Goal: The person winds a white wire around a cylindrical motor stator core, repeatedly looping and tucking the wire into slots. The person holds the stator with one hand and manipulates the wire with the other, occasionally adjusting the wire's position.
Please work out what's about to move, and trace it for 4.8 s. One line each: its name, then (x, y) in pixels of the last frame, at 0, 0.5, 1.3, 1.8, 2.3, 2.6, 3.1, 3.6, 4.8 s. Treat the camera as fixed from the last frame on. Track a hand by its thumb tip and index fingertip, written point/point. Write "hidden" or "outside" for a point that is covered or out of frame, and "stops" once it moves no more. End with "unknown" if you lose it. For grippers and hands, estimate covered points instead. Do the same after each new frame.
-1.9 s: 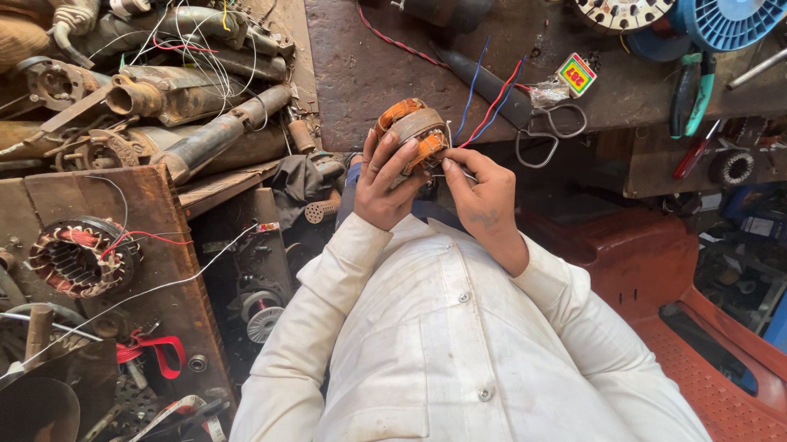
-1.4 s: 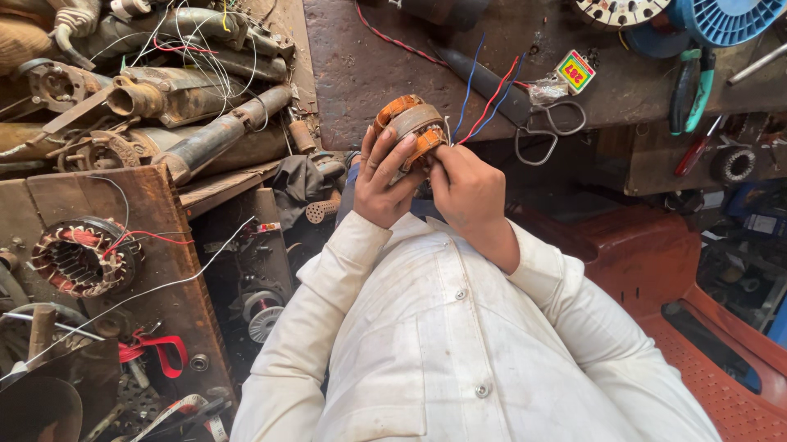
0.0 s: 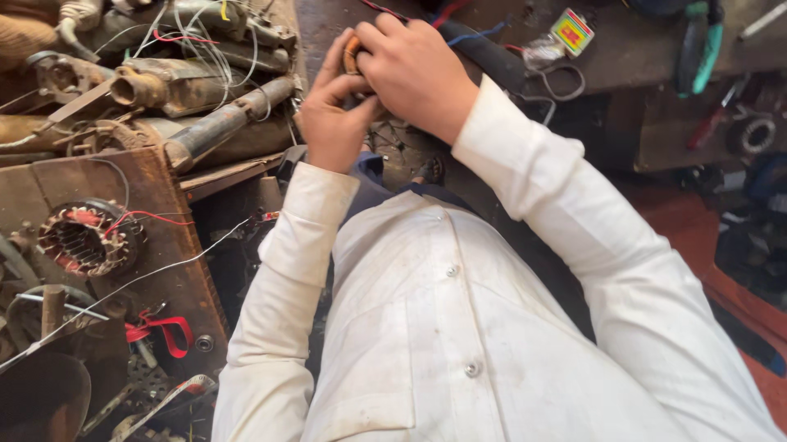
copper-wound stator with red and blue leads: (359, 56) (359, 63) (360, 65) (357, 64) (351, 68) (354, 66) (354, 63) (362, 70) (388, 80)
white binding thread: hidden (403, 126) (400, 119) (400, 115) (401, 121) (405, 129) (401, 123) (398, 121) (400, 96)
right hand: (376, 87)/(378, 77) (387, 99)/(384, 79) (377, 80)/(375, 57) (375, 78)/(372, 51) unknown

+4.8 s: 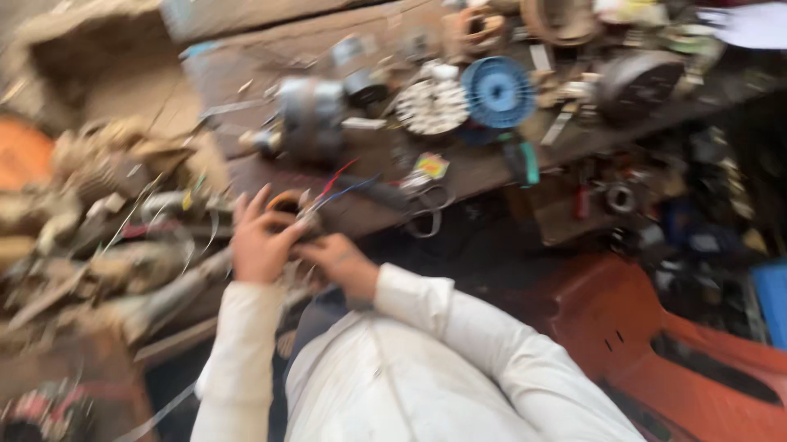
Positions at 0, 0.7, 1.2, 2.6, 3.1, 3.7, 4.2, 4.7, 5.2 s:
copper-wound stator with red and blue leads: (293, 212) (271, 222) (275, 219) (268, 213) stops
white binding thread: (304, 221) (292, 227) (301, 233) (295, 230) (302, 234) (304, 239) (307, 225) (338, 273) (288, 236)
left hand: (299, 230)/(292, 223) (285, 236)/(276, 229) (287, 234)/(278, 229) (285, 228)/(275, 229) stops
right hand: (294, 249)/(288, 259) (294, 259)/(284, 266) (291, 264)/(289, 275) (317, 256)/(319, 241) (323, 257)/(325, 249) (320, 259)/(325, 257) (296, 262)/(299, 246) (399, 312)/(402, 310) (295, 254)/(295, 241)

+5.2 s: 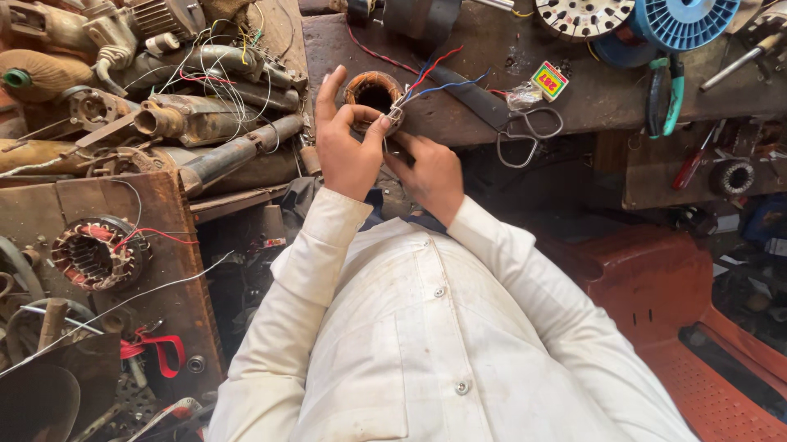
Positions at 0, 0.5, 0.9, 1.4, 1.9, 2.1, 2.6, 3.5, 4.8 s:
copper-wound stator with red and blue leads: (374, 98) (377, 99) (378, 103) (376, 100) (374, 102) (372, 99) (368, 106) (369, 131) (368, 129)
white binding thread: (389, 133) (395, 157) (396, 130) (388, 149) (369, 165) (383, 176) (453, 148) (471, 159) (389, 133)
left hand: (384, 120)/(377, 120) (387, 130)/(374, 118) (379, 133)/(382, 132) (373, 127)/(375, 134) (383, 144)/(372, 125) (375, 131)/(367, 123) (368, 141)/(360, 123) (370, 172)/(365, 166) (369, 171)/(368, 163)
right hand: (388, 156)/(391, 140) (406, 188)/(406, 181) (436, 144)/(429, 157) (411, 175)/(408, 184) (361, 225)/(366, 212) (402, 221)/(401, 213) (547, 165)/(549, 163) (583, 140)/(579, 150) (381, 157)/(380, 153)

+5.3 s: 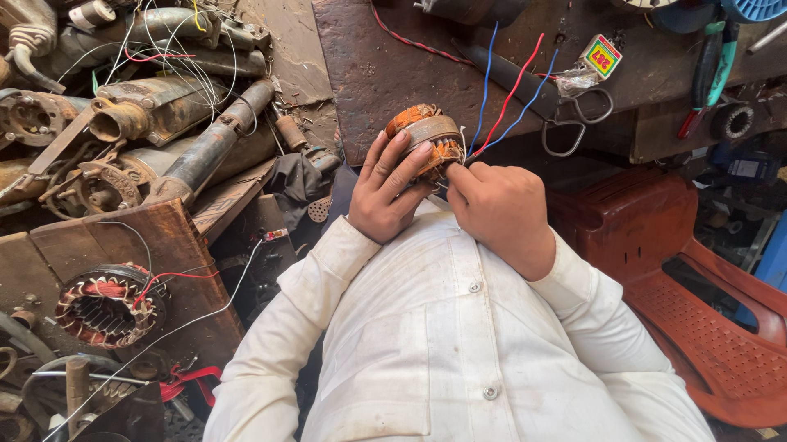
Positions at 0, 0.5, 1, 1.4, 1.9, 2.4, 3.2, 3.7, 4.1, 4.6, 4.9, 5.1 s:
copper-wound stator with red and blue leads: (427, 141) (425, 134) (427, 120) (437, 126) (443, 126) (443, 128) (442, 126) (439, 127) (440, 126) (436, 119) (438, 125) (448, 129)
white binding thread: (461, 152) (462, 134) (442, 175) (460, 181) (468, 134) (449, 151) (442, 160) (448, 191) (473, 208) (467, 199) (473, 210) (490, 229)
left hand: (429, 188)/(428, 183) (432, 186)/(427, 180) (439, 161)/(430, 153) (454, 165)/(445, 152) (449, 147)/(441, 142) (446, 150)/(437, 146) (444, 147)/(436, 142) (438, 147)/(436, 136) (444, 156)/(443, 148) (425, 146)/(425, 156) (438, 162)/(430, 142) (451, 174)/(438, 154)
right hand: (454, 181)/(456, 178) (438, 179)/(446, 176) (446, 154)/(439, 136) (470, 159)/(459, 142) (425, 183)/(423, 194) (434, 206)/(435, 202) (439, 187)/(454, 161) (450, 229)/(453, 219) (482, 255)/(475, 252) (457, 264)/(467, 257) (470, 274)/(476, 269) (500, 283)/(506, 276)

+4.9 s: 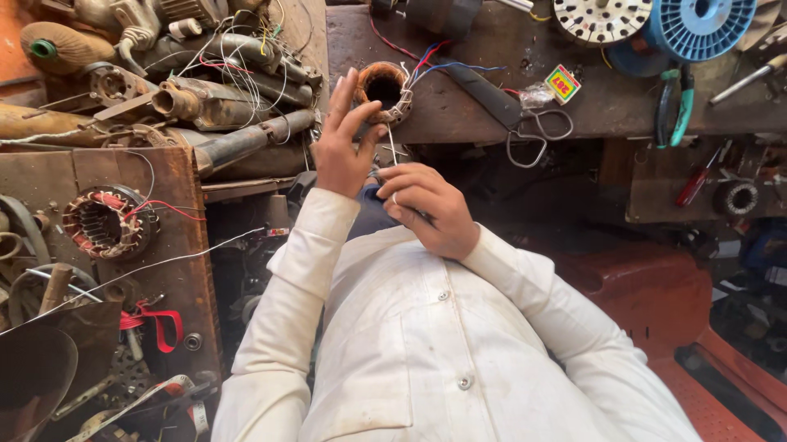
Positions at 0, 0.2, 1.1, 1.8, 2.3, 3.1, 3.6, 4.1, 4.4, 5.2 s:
copper-wound stator with red and blue leads: (384, 92) (384, 87) (378, 88) (396, 115) (396, 104) (396, 102) (394, 96) (384, 91) stops
white binding thread: (392, 147) (404, 164) (494, 132) (446, 144) (423, 110) (413, 107) (403, 138) (412, 110) (417, 116) (398, 88)
left hand: (385, 128)/(376, 105) (392, 134)/(373, 104) (390, 128)/(384, 118) (394, 155)/(394, 152) (396, 146)/(393, 145) (400, 145)/(392, 142) (393, 133)/(390, 128) (399, 132)/(393, 129) (392, 119)/(396, 116) (405, 117)/(398, 111)
right hand: (388, 212)/(394, 208) (414, 223)/(418, 214) (612, 139)/(611, 136) (512, 145)/(507, 132) (441, 134)/(429, 116) (425, 122)/(423, 108) (414, 113)/(397, 98) (410, 165)/(412, 140) (429, 164)/(432, 159) (448, 154)/(455, 154)

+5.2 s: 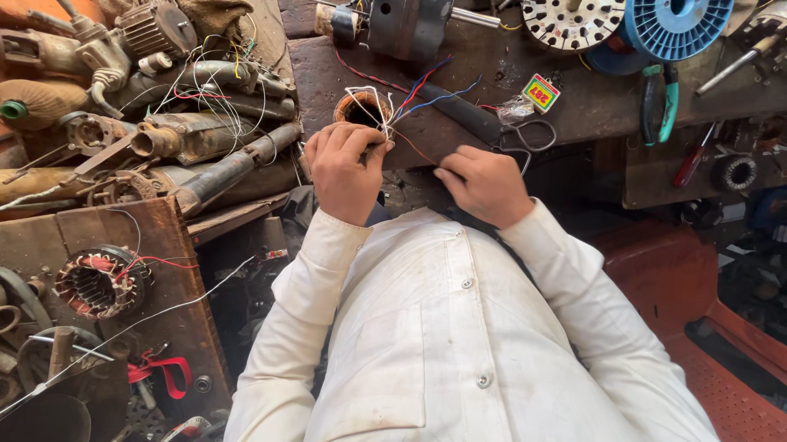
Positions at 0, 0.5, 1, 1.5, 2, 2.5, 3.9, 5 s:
white binding thread: (379, 113) (381, 115) (436, 150) (398, 136) (402, 132) (410, 127) (390, 157) (383, 183)
left hand: (390, 142)/(381, 138) (393, 142)/(385, 140) (394, 139)/(385, 141) (395, 139)/(385, 139) (389, 141)/(375, 125) (388, 143)/(375, 138) (378, 159)/(378, 144) (363, 183)/(364, 179)
right hand: (437, 171)/(444, 170) (420, 140)/(418, 131) (513, 180)/(513, 182) (402, 157)/(406, 139) (428, 140)/(417, 142) (442, 140)/(435, 154) (421, 151)/(409, 159) (398, 149)/(397, 138)

